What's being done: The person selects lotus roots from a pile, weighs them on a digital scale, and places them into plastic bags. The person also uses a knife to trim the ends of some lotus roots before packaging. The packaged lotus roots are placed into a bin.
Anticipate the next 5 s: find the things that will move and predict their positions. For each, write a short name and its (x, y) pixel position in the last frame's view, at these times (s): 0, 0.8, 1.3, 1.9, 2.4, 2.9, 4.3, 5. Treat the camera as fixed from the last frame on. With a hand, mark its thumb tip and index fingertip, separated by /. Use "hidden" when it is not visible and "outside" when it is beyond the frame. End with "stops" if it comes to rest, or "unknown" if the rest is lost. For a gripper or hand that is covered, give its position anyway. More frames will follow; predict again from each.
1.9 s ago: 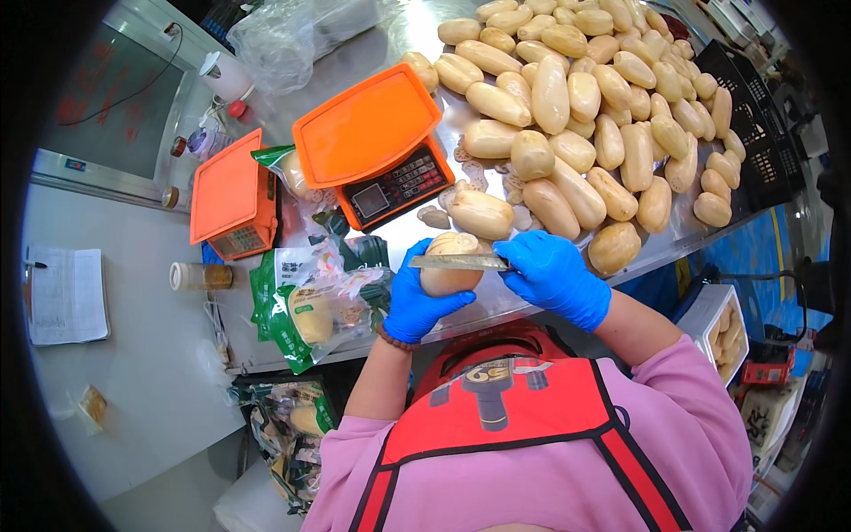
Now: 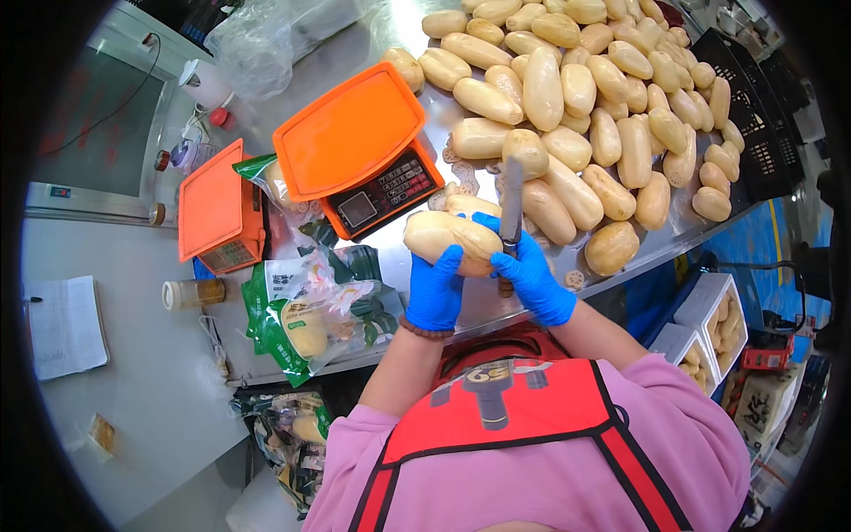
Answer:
knife with wooden handle: (511, 219) (480, 251) (532, 238) hidden hidden hidden hidden hidden
peeled lotus root: (452, 242) (453, 260) (442, 267) (444, 247) (420, 283) (423, 305) (275, 330) (333, 407)
green and clear bag containing lotus root: (326, 319) (326, 319) (326, 319) (326, 319) (326, 319) (332, 320) (275, 327) (321, 401)
left hand: (462, 253)/(434, 217) (478, 284)/(443, 237) (480, 296)/(432, 233) (422, 269)/(405, 250) (394, 306)/(386, 290) (383, 326)/(392, 326) (257, 375)/(266, 377) (321, 408)/(307, 398)
right hand: (494, 253)/(485, 221) (503, 249)/(492, 230) (540, 244)/(538, 221) (448, 271)/(450, 219) (431, 285)/(420, 280) (420, 299)/(419, 279) (322, 311)/(295, 251) (312, 405)/(296, 387)

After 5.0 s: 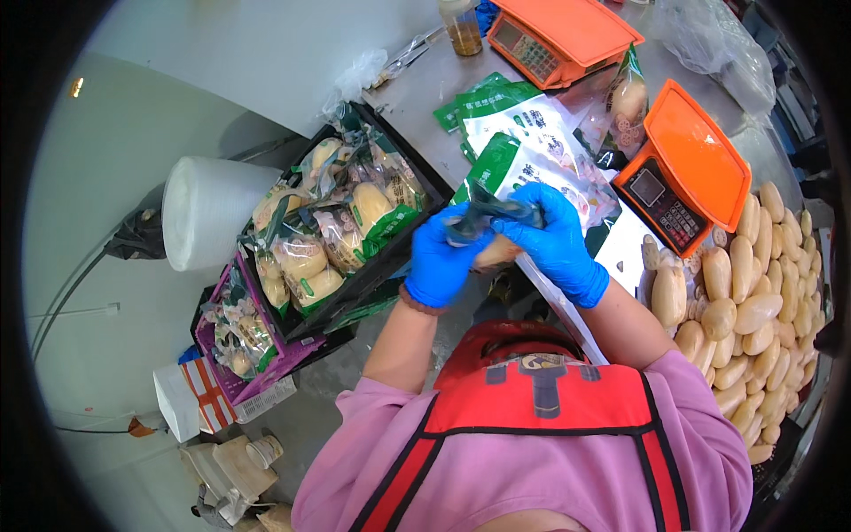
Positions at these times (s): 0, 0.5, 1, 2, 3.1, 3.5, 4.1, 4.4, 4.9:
knife with wooden handle: hidden hidden hidden (646, 297) (646, 297) (646, 297) (632, 328) stops
peeled lotus root: (495, 249) (247, 265) hidden hidden hidden hidden hidden hidden hidden
green and clear bag containing lotus root: (489, 229) (253, 267) (242, 318) hidden hidden hidden hidden hidden hidden
plump peeled lotus root: (669, 294) (669, 294) (669, 294) (669, 294) (650, 267) (639, 264) (640, 282) (633, 277) (651, 282)
green and clear printed plastic bag: (532, 186) (529, 204) (530, 201) (533, 202) (553, 203) (541, 200) stops
left hand: (475, 230)/(470, 206) (227, 264)/(225, 269) (267, 269)/(258, 285) (560, 244)/(558, 223) (615, 274)/(633, 241) (639, 236)/(643, 243) (640, 304)/(645, 261) (637, 253)/(646, 276) (634, 279)/(630, 289)
right hand: (500, 228)/(507, 198) (588, 235)/(593, 205) (550, 233)/(548, 214) (644, 310)/(657, 296) (680, 288)/(655, 260) (648, 267)/(634, 261) (640, 332)/(646, 327) (650, 322)/(649, 310) (661, 294)/(670, 271)

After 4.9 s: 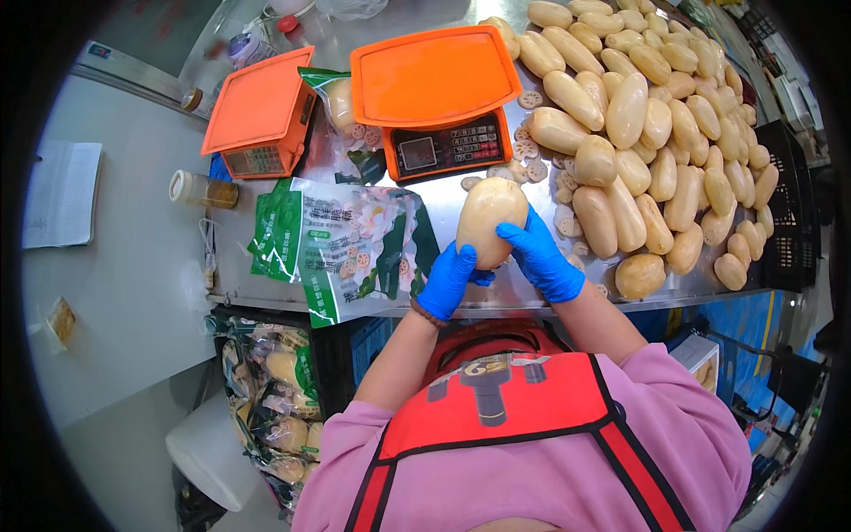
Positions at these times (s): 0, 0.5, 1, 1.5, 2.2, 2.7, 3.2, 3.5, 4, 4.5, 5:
plump peeled lotus root: (491, 222) (495, 216) (420, 263) (423, 240) (392, 231) (352, 230) (345, 222) stops
green and clear printed plastic bag: (368, 253) (368, 253) (361, 252) (367, 249) (389, 226) (385, 242) (387, 228) (377, 238) (380, 234) (374, 239) (370, 242)
long peeled lotus root: (626, 110) (626, 110) (626, 110) (626, 110) (626, 110) (626, 110) (626, 110) (626, 110) (626, 110) (637, 103) (676, 173)
left hand: (465, 245)/(485, 242) (468, 268)/(443, 243) (389, 260)/(388, 258) (407, 261)/(403, 260) (450, 286)/(442, 276) (417, 277)/(423, 281) (387, 261)/(397, 258) (360, 261)/(365, 248) (350, 250)/(371, 242) (344, 257)/(364, 246) (339, 257)/(357, 249)
right hand: (497, 230)/(497, 194) (488, 236)/(512, 189) (432, 272)/(430, 233) (423, 254)/(424, 222) (410, 244)/(399, 234) (384, 252)/(382, 244) (412, 259)/(412, 248) (620, 225)/(622, 210) (633, 133)/(661, 117) (622, 118)/(662, 93) (674, 173)/(698, 159)

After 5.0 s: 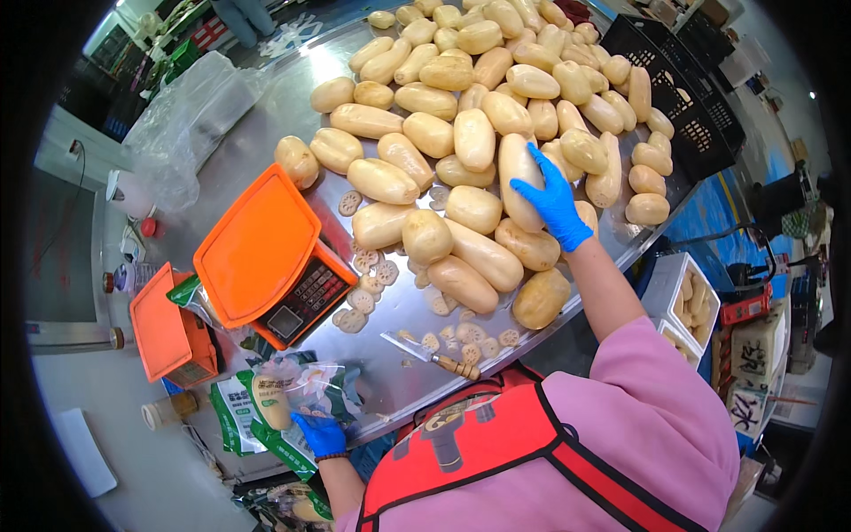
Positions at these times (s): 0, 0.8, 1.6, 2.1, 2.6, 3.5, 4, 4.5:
knife with wooden handle: (431, 356) (431, 356) (431, 356) (431, 356) (431, 356) (427, 352) (429, 324) (418, 334)
thick peeled lotus root: (475, 140) (475, 140) (480, 142) (517, 130) (511, 227) (378, 362) stops
left hand: (291, 417)/(303, 399) (292, 422)/(304, 410) (293, 416)/(304, 400) (295, 412)/(305, 394) (292, 412)/(300, 394) (342, 368)/(365, 340) (390, 378)/(368, 341) (407, 378)/(369, 341)
right hand: (519, 180)/(540, 142) (518, 131)/(528, 93) (480, 155)/(481, 121) (548, 141)/(528, 121) (539, 229)/(516, 214) (441, 362)/(439, 342) (445, 351)/(428, 330) (429, 352)/(424, 333)

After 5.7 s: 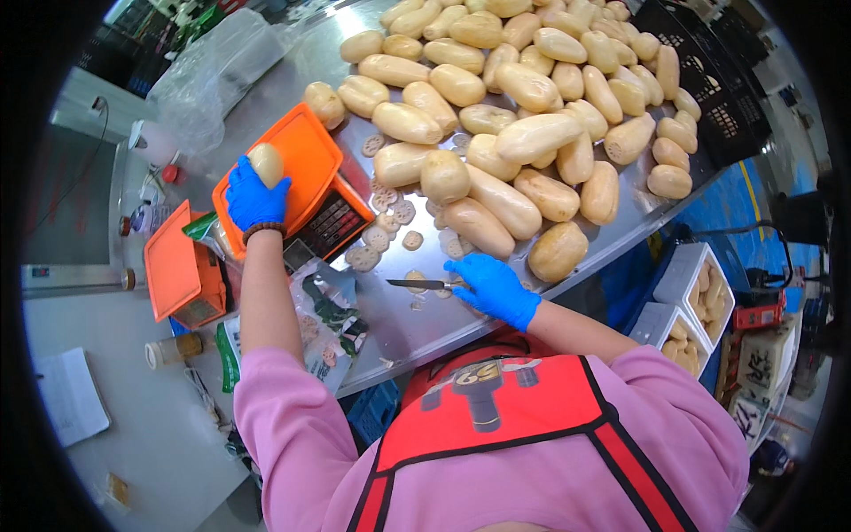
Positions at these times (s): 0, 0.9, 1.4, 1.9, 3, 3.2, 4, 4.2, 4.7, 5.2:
plump peeled lotus root: (275, 339) (275, 339) (277, 336) (270, 339) (226, 378) stops
green and clear printed plastic bag: (323, 309) (312, 331) (315, 339) (299, 340) (225, 359) stops
green and clear printed plastic bag: (328, 348) (328, 348) (328, 348) (328, 348) (328, 348) (328, 348) (298, 354) (296, 354) (298, 354) (283, 368)
thick peeled lotus root: (263, 169) (265, 184) (265, 184) (265, 184) (265, 184) (265, 184) (265, 184) (265, 184) (268, 187) (322, 306)
short round lotus root: (444, 177) (441, 174) (392, 243) (405, 206) (419, 203) stops
left hand: (284, 180)/(246, 158) (366, 354)/(341, 337) (313, 385)/(298, 380) (289, 350)/(301, 329) (249, 381)/(256, 373) (266, 395)/(270, 389) (355, 362)/(339, 356) (361, 360)/(339, 353) (369, 353)/(340, 344) (320, 338)/(332, 310)
right hand: (459, 289)/(453, 268) (439, 190)/(451, 143) (398, 264)/(373, 221) (406, 229)/(391, 184) (355, 73)/(350, 67) (430, 80)/(425, 70) (320, 139)/(323, 134) (390, 78)/(380, 68) (283, 179)/(238, 184) (321, 327)/(308, 277)

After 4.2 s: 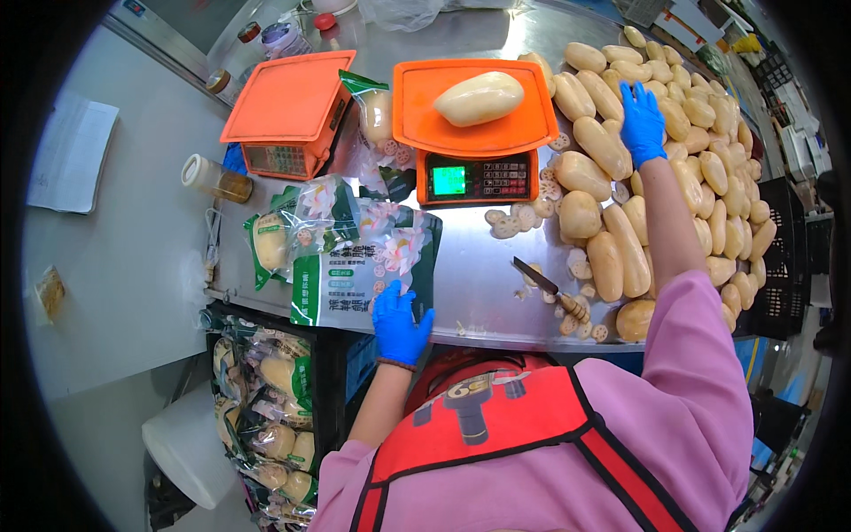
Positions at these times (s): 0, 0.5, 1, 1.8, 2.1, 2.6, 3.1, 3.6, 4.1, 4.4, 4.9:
green and clear printed plastic bag: (366, 270) (366, 272) (360, 277) (364, 275) (363, 274) (358, 276) (358, 271) (362, 273) (381, 273) (390, 272) (405, 270)
thick peeled lotus root: (479, 98) (471, 104) (461, 245) (479, 274) (449, 290) (439, 289) (453, 268) (454, 289) (464, 272) (467, 269) (461, 261)
left hand: (428, 314)/(411, 295) (438, 311)/(417, 287) (435, 272)/(448, 252) (409, 295)/(405, 297) (407, 296)/(405, 292) (396, 292)/(395, 281) (407, 285)/(404, 282) (437, 280)/(436, 271) (471, 280)/(472, 270) (471, 284)/(468, 279) (490, 308)/(488, 301)
right hand: (617, 109)/(615, 95) (485, 109)/(448, 79) (481, 266)/(470, 210) (517, 272)/(495, 271) (478, 289)/(467, 280) (456, 305)/(452, 272) (489, 265)/(474, 261) (475, 298)/(468, 274) (483, 290)/(478, 257) (505, 263)/(482, 264) (488, 282)/(484, 257)

